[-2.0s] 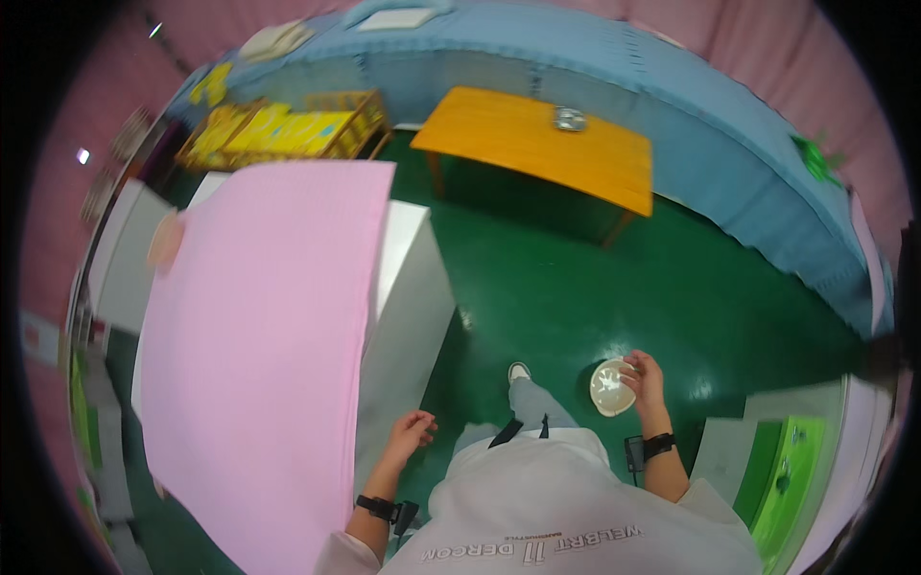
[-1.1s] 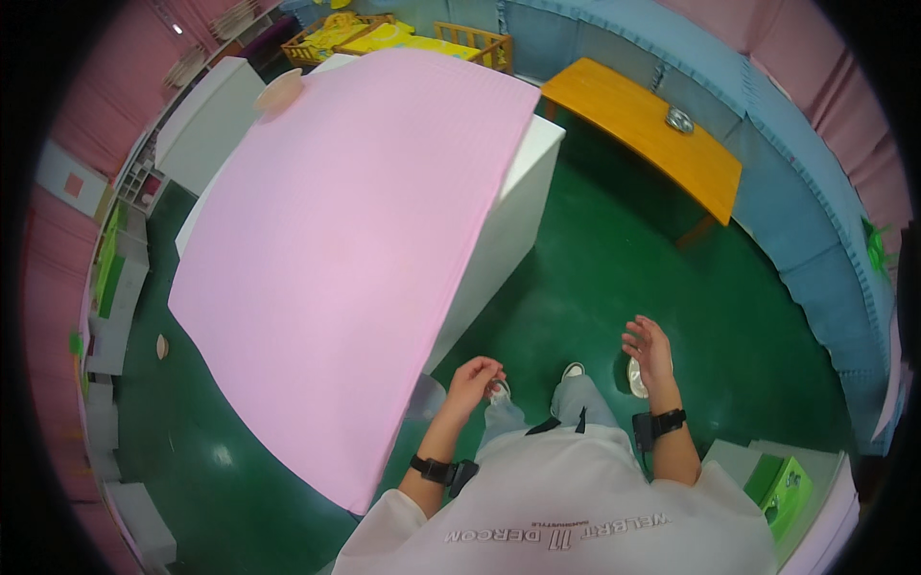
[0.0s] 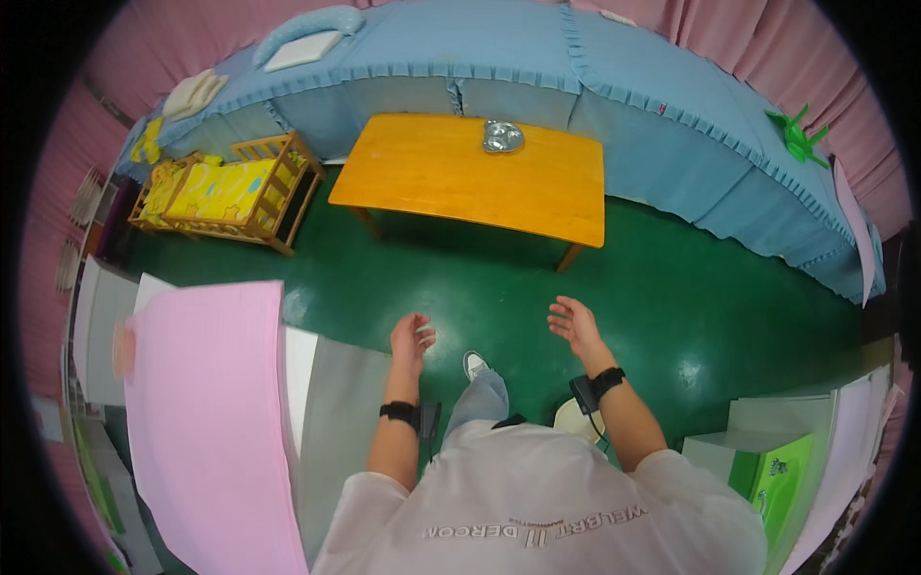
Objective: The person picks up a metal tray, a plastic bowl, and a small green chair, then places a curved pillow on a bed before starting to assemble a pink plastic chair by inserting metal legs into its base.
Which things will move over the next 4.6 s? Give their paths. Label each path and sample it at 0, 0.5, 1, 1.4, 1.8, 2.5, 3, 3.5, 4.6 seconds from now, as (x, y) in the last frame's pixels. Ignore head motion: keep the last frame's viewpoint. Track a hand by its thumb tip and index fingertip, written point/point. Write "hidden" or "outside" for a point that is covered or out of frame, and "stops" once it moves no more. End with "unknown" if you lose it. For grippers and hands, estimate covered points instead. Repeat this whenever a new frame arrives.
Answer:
bear-shaped metal tray: (501, 137) (501, 137) (501, 137) (490, 145) (435, 142) (343, 189) (276, 179) (197, 190) (119, 224)
left hand: (412, 316)/(419, 316) (426, 203)/(430, 208) (443, 186)/(447, 193) (470, 179)/(474, 189) (430, 178)/(436, 185) (325, 234)/(344, 234) (263, 214)/(278, 208) (195, 221)/(206, 216) (122, 247)/(128, 243)
right hand: (567, 296)/(558, 296) (546, 185)/(543, 192) (520, 163)/(526, 167) (510, 174)/(509, 177) (465, 175)/(463, 178) (349, 167)/(352, 182) (291, 161)/(292, 172) (211, 177)/(212, 186) (133, 214)/(135, 219)

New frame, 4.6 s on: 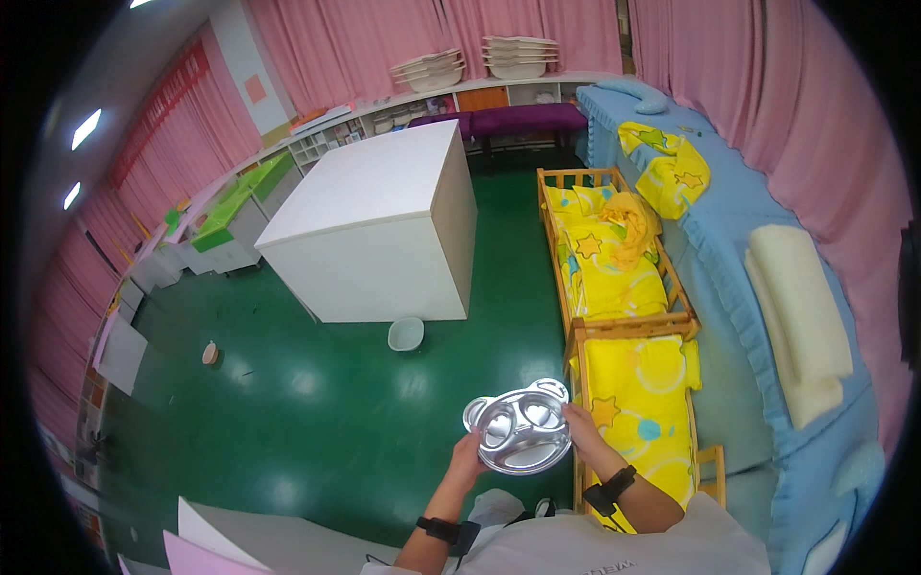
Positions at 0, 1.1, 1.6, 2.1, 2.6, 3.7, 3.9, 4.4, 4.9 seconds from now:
bear-shaped metal tray: (521, 430) (509, 169) (499, 132) (492, 108) (446, 107) (364, 120) (366, 114) (373, 100) (381, 102)
left hand: (475, 432)/(492, 432) (485, 179)/(491, 183) (480, 142)/(484, 146) (480, 116)/(484, 119) (439, 119)/(441, 120) (357, 130)/(358, 131) (358, 125)/(359, 126) (368, 105)/(369, 107) (375, 110)/(376, 112)
right hand: (564, 407)/(555, 411) (532, 172)/(528, 177) (515, 133)/(514, 138) (509, 110)/(508, 113) (453, 108)/(452, 111) (370, 123)/(374, 125) (374, 117)/(377, 119) (385, 102)/(385, 105) (391, 103)/(395, 103)

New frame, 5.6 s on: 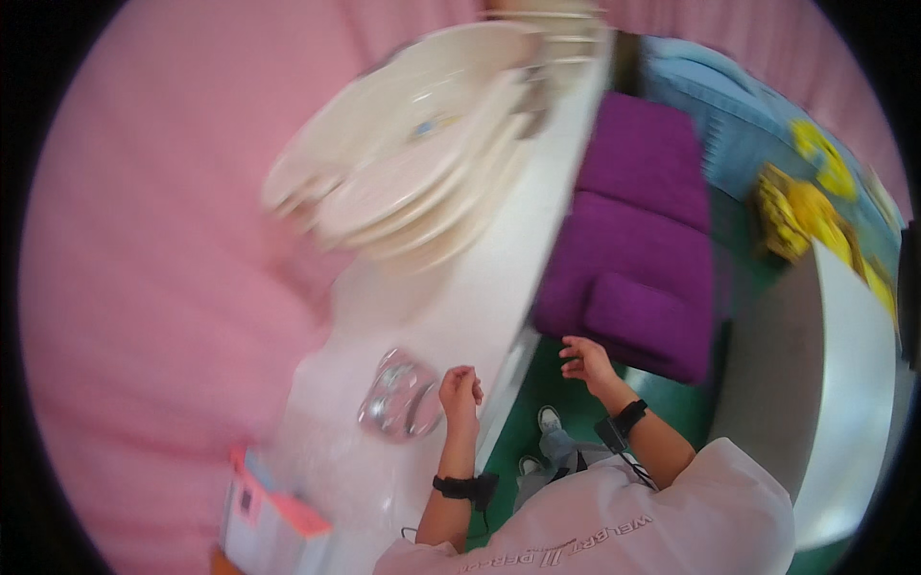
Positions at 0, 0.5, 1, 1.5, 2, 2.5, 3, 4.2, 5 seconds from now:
left hand: (472, 367)/(472, 365) (675, 362)/(675, 363) (754, 300)/(754, 303) (782, 226)/(782, 228) (794, 193)/(793, 196) (833, 220)/(833, 223) (878, 278)/(877, 280) unknown
right hand: (581, 337)/(570, 335) (775, 412)/(769, 404) (829, 380)/(826, 375) (837, 305)/(832, 303) (842, 303)/(840, 303) (860, 302)/(859, 301) (883, 329)/(882, 330) unknown

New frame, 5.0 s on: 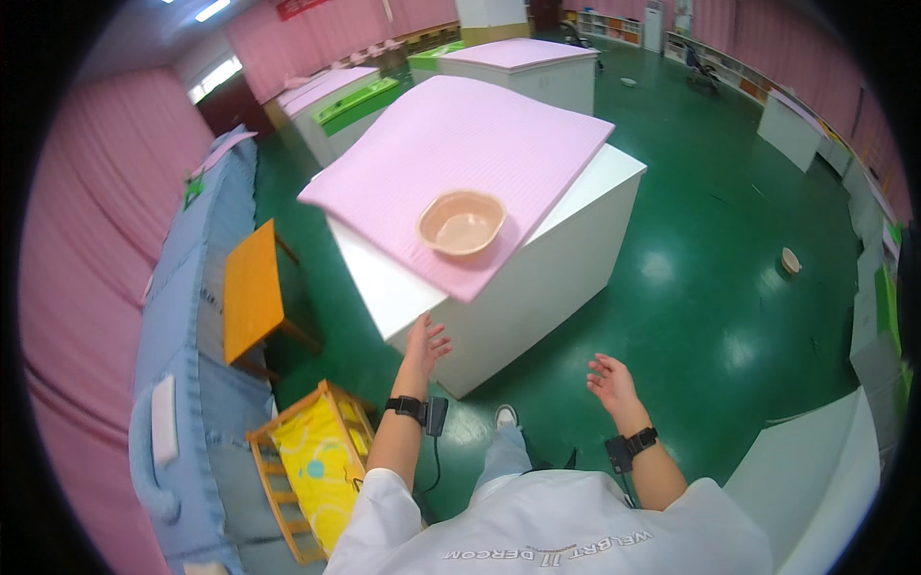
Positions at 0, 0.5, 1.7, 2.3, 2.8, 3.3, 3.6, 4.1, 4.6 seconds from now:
peach plastic basin: (462, 224) (471, 228) (766, 231) (798, 221) (809, 218) (809, 232) (801, 244) (790, 258) (801, 234)
left hand: (427, 315)/(429, 320) (435, 257)/(435, 261) (741, 234)/(737, 239) (778, 219)/(776, 221) (793, 219)/(791, 222) (793, 233)/(790, 235) (786, 246)/(783, 247) (771, 261)/(769, 259) (784, 243)/(782, 245)
right hand: (603, 359)/(597, 356) (668, 328)/(665, 327) (770, 269)/(770, 270) (802, 247)/(799, 250) (814, 241)/(812, 245) (808, 258)/(808, 261) (800, 267)/(799, 269) (789, 278)/(790, 280) (803, 257)/(802, 259)

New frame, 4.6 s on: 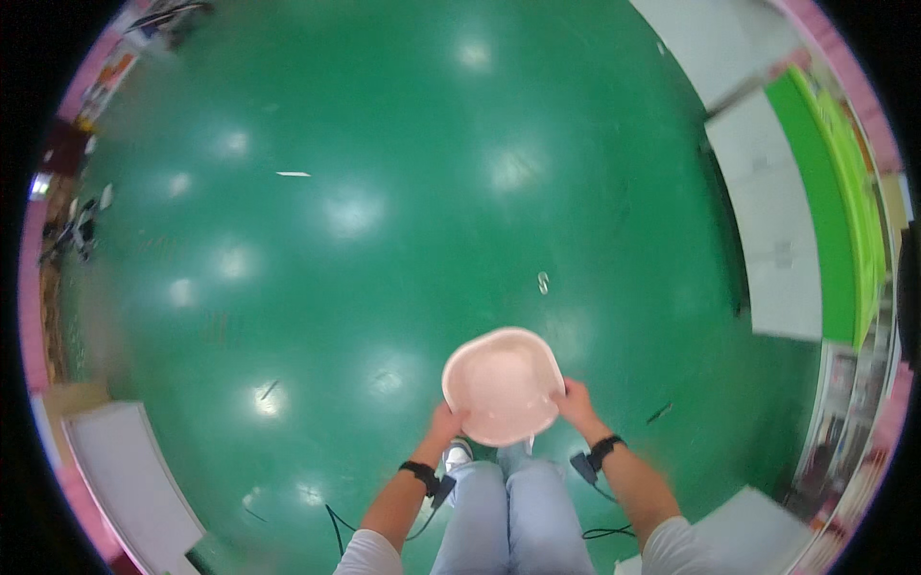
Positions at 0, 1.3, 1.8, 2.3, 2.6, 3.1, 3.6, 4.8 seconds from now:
peach plastic basin: (502, 385) (94, 204) (82, 201) (80, 176) (71, 179) (70, 182) (73, 197) (92, 224)
left hand: (469, 411)/(466, 401) (80, 251)/(92, 247) (71, 232)/(80, 233) (71, 196)/(78, 197) (63, 196)/(68, 199) (64, 198)/(69, 199) (66, 209)/(69, 211) (87, 230)/(90, 231)
right hand: (552, 395)/(552, 384) (106, 157)/(122, 149) (90, 165)/(98, 169) (87, 149)/(93, 151) (77, 156)/(81, 160) (74, 164)/(77, 167) (76, 166)/(79, 170) (115, 185)/(117, 186)

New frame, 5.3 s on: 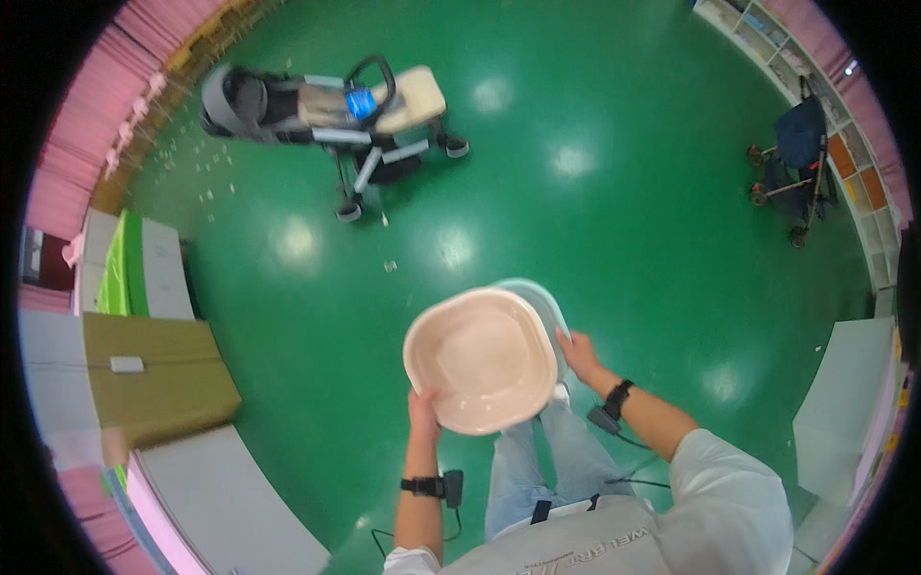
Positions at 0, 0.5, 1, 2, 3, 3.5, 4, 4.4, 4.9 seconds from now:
peach plastic basin: (481, 359) (508, 346) (551, 189) (266, 234) (176, 337) (198, 438) (243, 551) outside outside
left hand: (433, 388)/(431, 375) (453, 374)/(455, 353) (495, 212)/(487, 199) (263, 282)/(271, 280) (184, 368)/(191, 366) (223, 468)/(226, 465) (268, 573)/(269, 567) outside outside
right hand: (556, 332)/(558, 345) (595, 325)/(567, 326) (612, 189)/(601, 182) (276, 180)/(274, 184) (165, 300)/(173, 305) (177, 416)/(187, 419) (213, 533)/(223, 533) outside outside

